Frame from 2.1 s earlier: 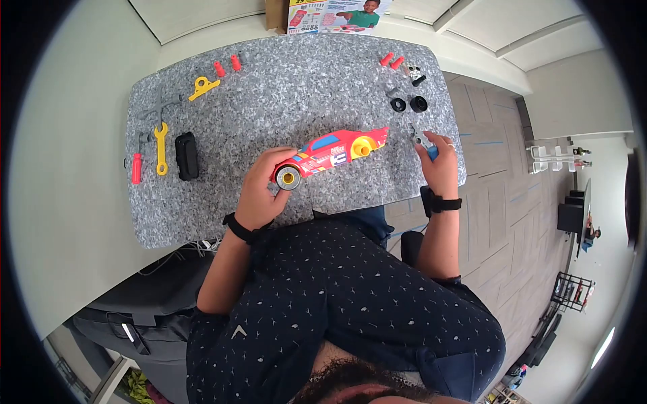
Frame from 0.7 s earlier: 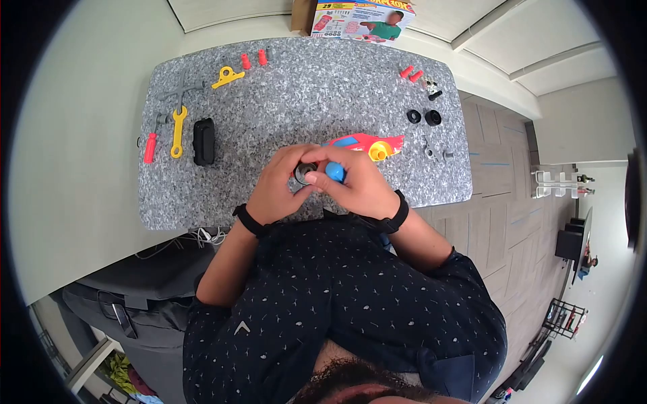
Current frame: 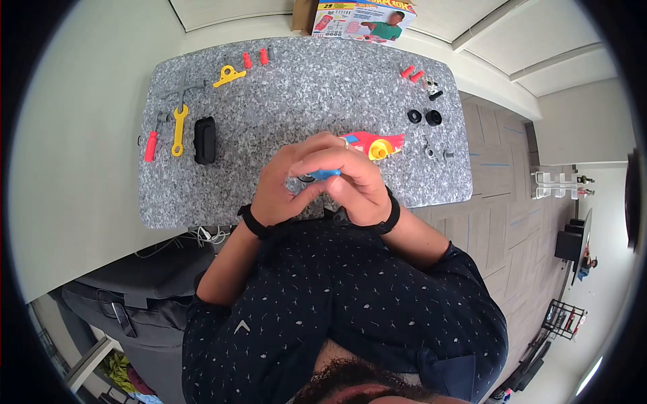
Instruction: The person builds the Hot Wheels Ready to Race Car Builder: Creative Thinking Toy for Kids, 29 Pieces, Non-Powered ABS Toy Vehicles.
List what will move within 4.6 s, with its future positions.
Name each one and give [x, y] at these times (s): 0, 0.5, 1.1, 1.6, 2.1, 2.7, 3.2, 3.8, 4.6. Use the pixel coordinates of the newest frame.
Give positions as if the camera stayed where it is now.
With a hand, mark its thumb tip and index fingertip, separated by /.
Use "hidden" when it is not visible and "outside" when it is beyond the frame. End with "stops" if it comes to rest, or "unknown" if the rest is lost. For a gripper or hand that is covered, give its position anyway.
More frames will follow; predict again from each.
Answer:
blue-handled toy screwdriver: [321, 175] [319, 164] [306, 145] [308, 142] [312, 148] [318, 143] [305, 151] [310, 141] [397, 153]
left hand: [320, 181]/[316, 153] [309, 171]/[313, 156] [306, 164]/[310, 145] [308, 163]/[314, 150] [311, 169]/[315, 151] [310, 170]/[319, 148] [310, 172]/[316, 150] [317, 173]/[323, 151] [306, 176]/[317, 129]
right hand: [325, 182]/[296, 172] [320, 176]/[306, 151] [315, 166]/[313, 147] [316, 155]/[311, 141] [309, 160]/[307, 137] [310, 159]/[308, 129] [302, 174]/[298, 136] [308, 158]/[311, 133] [374, 161]/[381, 137]

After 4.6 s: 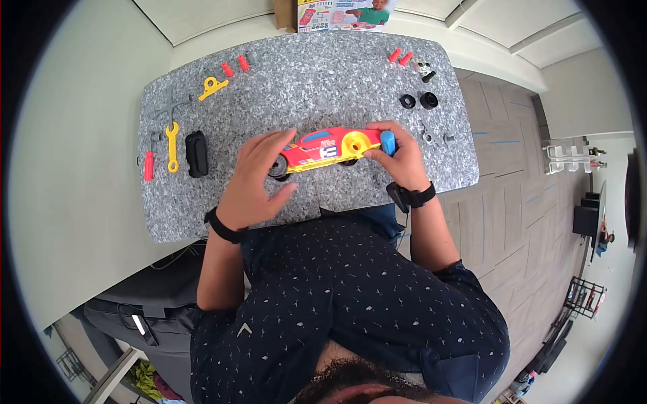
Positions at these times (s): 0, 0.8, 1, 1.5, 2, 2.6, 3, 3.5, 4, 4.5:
red and yellow toy race car: [323, 149] [292, 156] stops
blue-handled toy screwdriver: [388, 143] [425, 97] [427, 99] [372, 155] [380, 160] [413, 102] [413, 101] [349, 149] [346, 161] [365, 155]
gray toy screw: [275, 167] [240, 170] stops
black toy tire: [429, 100] [427, 99] [427, 99] [338, 147] [323, 158] stops
black toy wheel rim: [407, 101] [407, 101] [407, 101] [407, 101] [407, 101] [407, 101] [405, 107] [321, 156] stops
left hand: [290, 181]/[293, 133] [316, 167]/[312, 131] [317, 168]/[313, 131] [315, 166]/[309, 125] [310, 167]/[312, 128] [314, 170]/[312, 130] [334, 174]/[312, 131] [329, 169]/[312, 131] stops
right hand: [364, 155]/[369, 129] [423, 108]/[422, 84] [431, 106]/[425, 89] [336, 171]/[342, 137] [353, 162]/[359, 135] [401, 112]/[409, 91] [402, 103]/[404, 96] [324, 157]/[328, 140] [323, 170]/[319, 146] [336, 153]/[342, 129]

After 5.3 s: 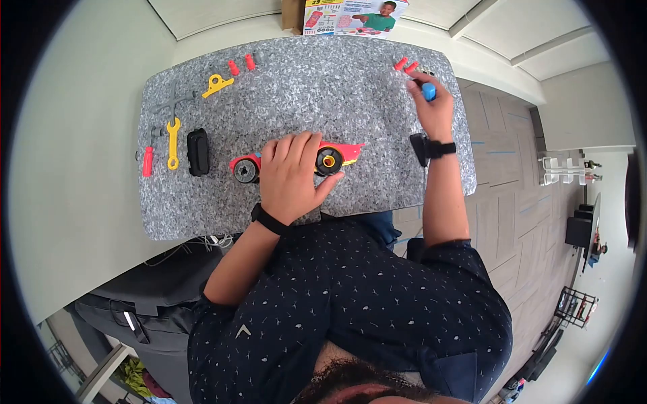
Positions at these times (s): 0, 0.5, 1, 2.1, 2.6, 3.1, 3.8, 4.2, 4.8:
red and yellow toy race car: [296, 161] [298, 161] [302, 162] [309, 162] stops
blue-handled toy screwdriver: [429, 92] [354, 146] [381, 135] [345, 144] [340, 144] [338, 144] [347, 149] stops
black toy screw: [374, 126] [330, 158] [336, 163] stops
left hand: [337, 174]/[318, 134] [333, 174]/[321, 137] [337, 174]/[321, 135] [334, 160]/[327, 152] stops
right hand: [407, 83]/[409, 75] [324, 154]/[326, 156] [390, 129]/[362, 104] [343, 148]/[333, 119] [335, 151]/[325, 126] [332, 151]/[326, 127] [347, 147]/[340, 127] [340, 153]/[338, 129] [345, 146]/[347, 126]

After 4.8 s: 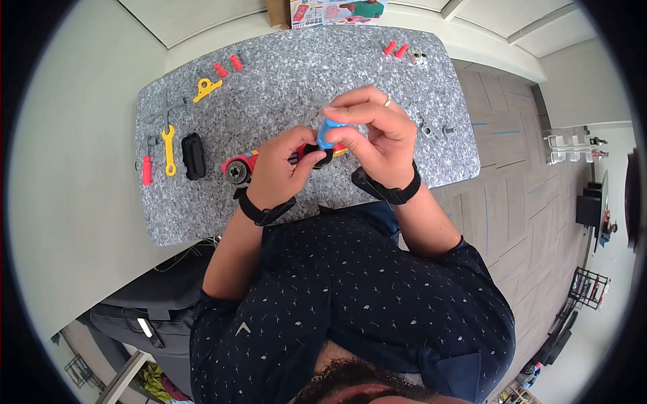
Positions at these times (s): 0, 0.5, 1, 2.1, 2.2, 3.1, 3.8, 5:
red and yellow toy race car: [291, 158] [290, 156] [291, 157] [291, 155] [291, 155] [293, 151] [282, 124] [251, 144]
blue-handled toy screwdriver: [328, 134] [323, 135] [323, 135] [325, 135] [326, 134] [430, 133] [412, 145] [336, 159]
black toy tire: [319, 157] [319, 157] [319, 157] [319, 157] [319, 157] [318, 153] [253, 128] [218, 113]
gray bumper piece with ring: [427, 129] [427, 129] [427, 129] [427, 129] [427, 129] [427, 129] [417, 140] [324, 155]
left hand: [322, 155]/[318, 143] [320, 155]/[316, 143] [317, 154]/[318, 143] [310, 147]/[304, 117] [306, 148]/[303, 111] [274, 170]/[278, 134] [269, 165]/[250, 129] [291, 167]/[268, 138]
right hand: [327, 136]/[325, 116] [321, 140]/[321, 124] [318, 143]/[321, 129] [323, 141]/[318, 131] [325, 141]/[318, 130] [425, 133]/[432, 118] [412, 148]/[411, 136] [309, 169]/[322, 148]

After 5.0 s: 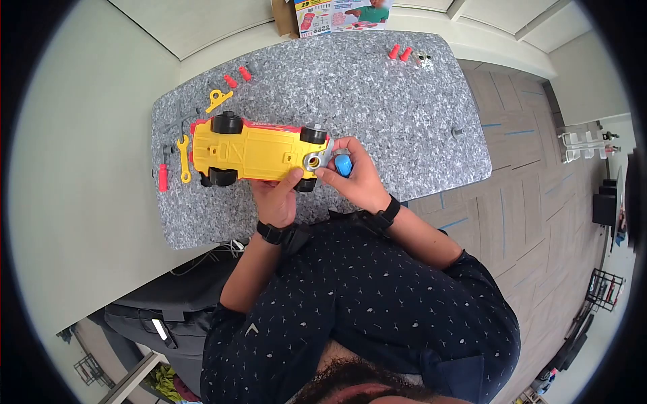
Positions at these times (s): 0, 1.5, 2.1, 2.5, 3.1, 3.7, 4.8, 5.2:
red and yellow toy race car: [258, 151] [241, 143] [250, 140] [236, 144] [232, 144] [236, 146] [240, 146] [247, 153]
blue-handled toy screwdriver: [343, 165] [438, 130] [335, 172] [365, 171] [334, 162] [339, 166] [340, 172] [339, 177]
black toy tire: [226, 123] [220, 111] [238, 106] [216, 112] [222, 110] [238, 109] [247, 111] [264, 121]
gray bumper piece with ring: [317, 160] [295, 166] [309, 168] [293, 161] [287, 159] [292, 160] [297, 160] [302, 162]
gray toy screw: [456, 132] [421, 122] [308, 165] [294, 159] [288, 159] [294, 160] [298, 161] hidden
left hand: [298, 173]/[276, 146] [296, 175]/[264, 147] [297, 174]/[267, 148] [284, 170]/[247, 149] [281, 167]/[241, 150] [288, 171]/[250, 154] [282, 170]/[269, 157] [280, 182]/[262, 161]
right hand: [316, 174]/[328, 153] [419, 129]/[419, 118] [313, 171]/[320, 161] [358, 150]/[359, 154] [340, 172]/[336, 155] [336, 172]/[344, 142] [333, 183]/[340, 163] [333, 180]/[341, 176]

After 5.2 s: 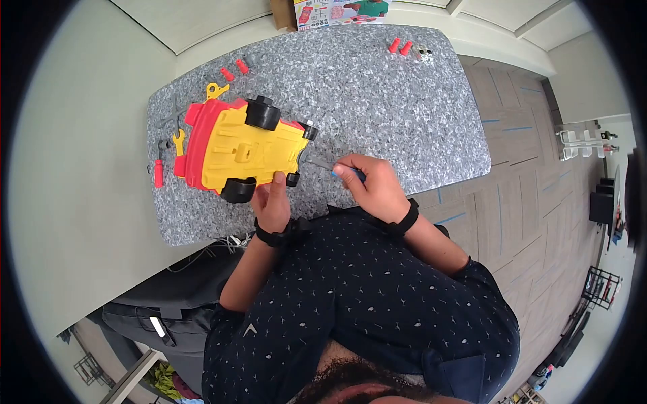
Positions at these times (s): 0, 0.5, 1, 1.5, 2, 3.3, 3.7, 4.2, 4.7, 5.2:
red and yellow toy race car: [245, 147] [264, 145] [315, 142] [316, 132] [304, 144] [291, 156] stops
blue-handled toy screwdriver: [339, 172] [346, 168] [395, 148] [386, 123] [442, 59] [344, 141] [347, 137] [419, 56] [421, 85] [341, 126]
black toy tire: [263, 114] [300, 109] hidden hidden hidden hidden hidden hidden hidden hidden
chrome toy engine piece: [425, 55] [425, 55] [425, 55] [425, 55] [425, 55] [308, 146] stops
red toy screw: [406, 47] [406, 47] [406, 47] [406, 47] [406, 47] [406, 47] [406, 47] [405, 49] [400, 81] [317, 138]
left hand: [278, 177]/[260, 156] [291, 180]/[276, 159] [292, 169]/[284, 134] [298, 161]/[300, 132] [284, 176]/[284, 148] [326, 170]/[307, 128] [324, 170]/[313, 135] stops
right hand: [333, 174]/[340, 170] [337, 176]/[347, 168] [372, 146]/[367, 139] [365, 123]/[364, 124] [417, 60]/[439, 58] [332, 158]/[324, 130] [331, 159]/[325, 124] [406, 57]/[411, 44] [399, 80]/[393, 76] [318, 132]/[317, 134]

